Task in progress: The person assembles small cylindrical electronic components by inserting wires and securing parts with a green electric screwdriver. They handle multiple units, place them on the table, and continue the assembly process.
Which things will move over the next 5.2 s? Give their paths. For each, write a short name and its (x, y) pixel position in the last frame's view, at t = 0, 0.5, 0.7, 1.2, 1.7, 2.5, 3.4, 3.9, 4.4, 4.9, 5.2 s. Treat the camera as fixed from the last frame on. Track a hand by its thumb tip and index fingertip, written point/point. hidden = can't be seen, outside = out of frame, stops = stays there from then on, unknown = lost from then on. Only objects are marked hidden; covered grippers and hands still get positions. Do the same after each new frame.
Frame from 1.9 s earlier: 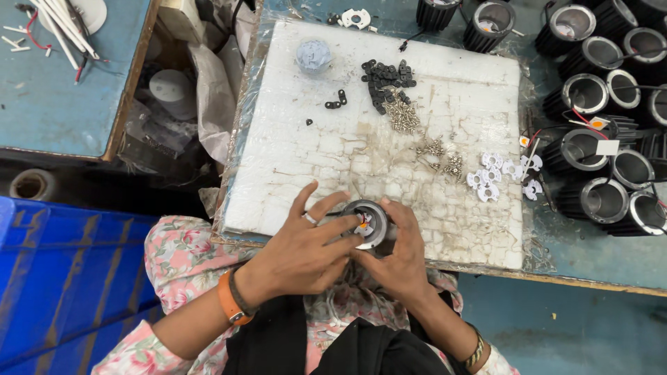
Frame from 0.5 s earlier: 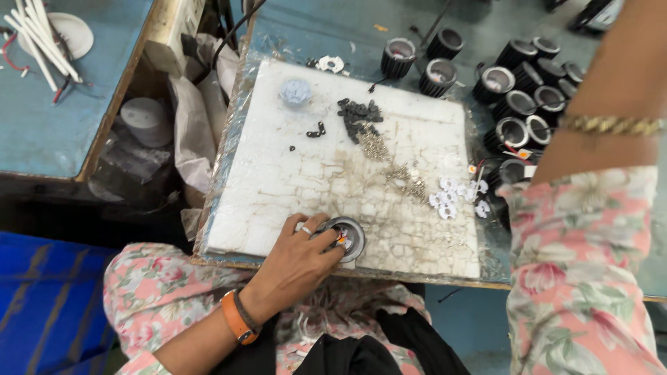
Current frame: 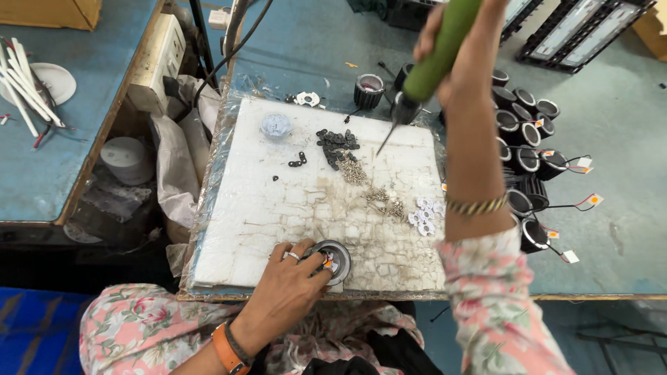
green electric screwdriver: (436, 57) (489, 108) (496, 112) (465, 114) (464, 115) (483, 137) (510, 150) (473, 145) (515, 167) (535, 186) (499, 164)
right hand: outside/(451, 10) (507, 122)/(456, 101) (518, 126)/(468, 102) (486, 123)/(443, 101) (485, 124)/(442, 102) (502, 156)/(447, 134) (539, 173)/(469, 146) (502, 163)/(447, 137) (546, 193)/(480, 157) (591, 223)/(493, 175) (536, 191)/(467, 158)

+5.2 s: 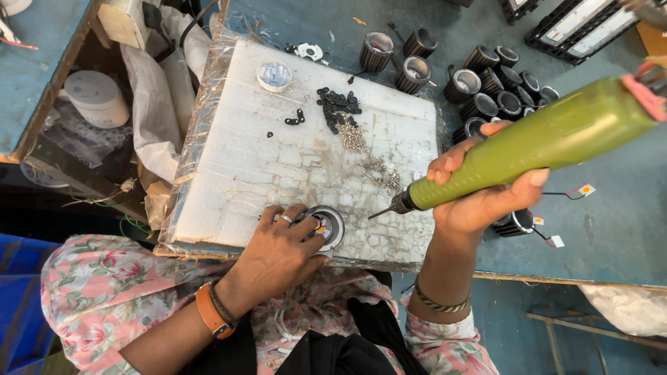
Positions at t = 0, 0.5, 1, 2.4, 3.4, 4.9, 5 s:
green electric screwdriver: (521, 148) (546, 159) (505, 182) (496, 157) (487, 164) (475, 165) (482, 157)
right hand: (559, 181)/(485, 138) (598, 195)/(510, 143) (626, 207)/(498, 161) (554, 196)/(457, 144) (513, 211)/(430, 149) (483, 225)/(404, 150) (499, 216)/(415, 144)

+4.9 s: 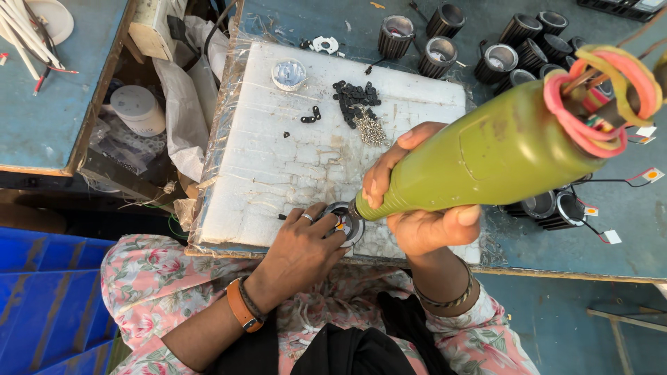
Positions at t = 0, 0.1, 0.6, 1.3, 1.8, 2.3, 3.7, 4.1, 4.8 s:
green electric screwdriver: (485, 154) (492, 145) (565, 80) (564, 80) (558, 92) (571, 136) (518, 165) stops
left hand: (342, 252)/(337, 240) (342, 253)/(338, 240) (338, 253)/(335, 238) (338, 253)/(337, 237) (347, 259)/(337, 239) (349, 259)/(338, 238) (351, 246)/(340, 236) stops
right hand: (491, 222)/(410, 141) (510, 212)/(421, 134) (590, 108)/(522, 66) (590, 115)/(516, 66) (596, 125)/(507, 78) outside/(526, 121) (661, 192)/(495, 139) (658, 198)/(488, 146) (657, 205)/(492, 147)

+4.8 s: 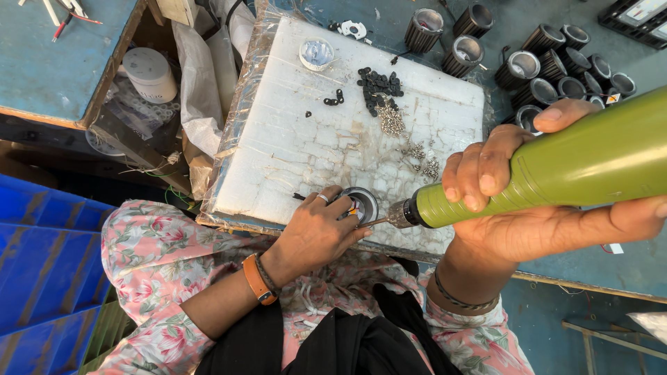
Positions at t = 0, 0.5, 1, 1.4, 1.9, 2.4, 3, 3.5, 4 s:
green electric screwdriver: (558, 167) (572, 179) (592, 189) (595, 193) (585, 188) (560, 190) (545, 180) (538, 180) (533, 189)
black finned cylindrical LED housing: (357, 208) (357, 210) (361, 211) (357, 223) stops
left hand: (366, 235)/(352, 222) (351, 254)/(350, 224) (345, 237)/(362, 204) (365, 255)/(363, 195) (328, 250)/(344, 226) (325, 247)/(337, 233) (329, 235)/(337, 232) stops
right hand: outside/(535, 145) outside/(582, 148) outside/(635, 167) outside/(621, 177) outside/(607, 156) outside/(565, 161) outside/(550, 150) (657, 228)/(529, 153) (635, 230)/(508, 169)

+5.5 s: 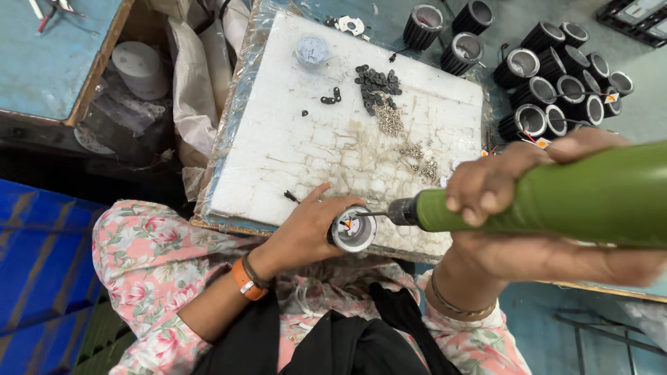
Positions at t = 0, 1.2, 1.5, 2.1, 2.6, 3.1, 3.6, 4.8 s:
green electric screwdriver: (558, 198) (536, 171) (534, 142) (603, 103) hidden hidden hidden hidden
black finned cylindrical LED housing: (352, 229) (350, 229) (351, 230) (351, 227) (363, 228) (348, 276) (343, 283) (339, 273)
left hand: (355, 251)/(362, 200) (349, 252)/(364, 211) (349, 255)/(364, 210) (349, 249)/(361, 206) (364, 247)/(369, 199) (312, 250)/(323, 232) (300, 261)/(302, 278) (297, 255)/(302, 249)
right hand: outside/(542, 169) (559, 232)/(450, 162) (564, 195)/(453, 138) (605, 148)/(598, 81) (365, 256)/(397, 186) (332, 307)/(365, 252) (329, 322)/(366, 259) (324, 311)/(345, 283)

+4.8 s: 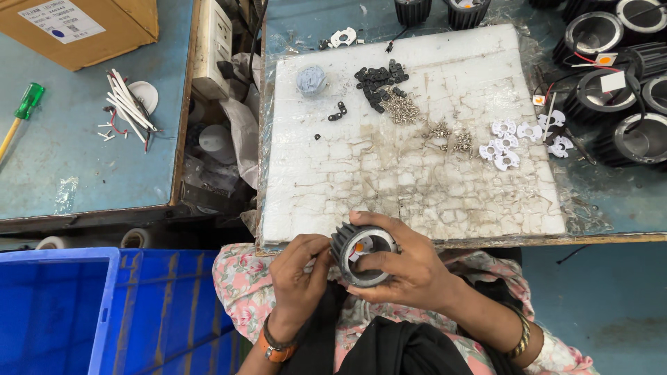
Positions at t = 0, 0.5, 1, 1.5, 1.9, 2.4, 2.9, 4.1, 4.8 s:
left hand: (327, 248)/(328, 242) (330, 256)/(334, 266) (331, 259)/(337, 256) (333, 258)/(339, 256) (331, 260)/(337, 257) (332, 265)/(338, 258) (335, 263)/(340, 257) (354, 272)/(355, 275) (361, 257)/(367, 254)
right hand: (352, 292)/(362, 264) (351, 297)/(366, 273) (350, 295)/(357, 264) (350, 291)/(354, 252) (344, 287)/(356, 248) (349, 281)/(351, 244) (350, 279)/(356, 241) (352, 274)/(352, 239) (360, 270)/(354, 245)

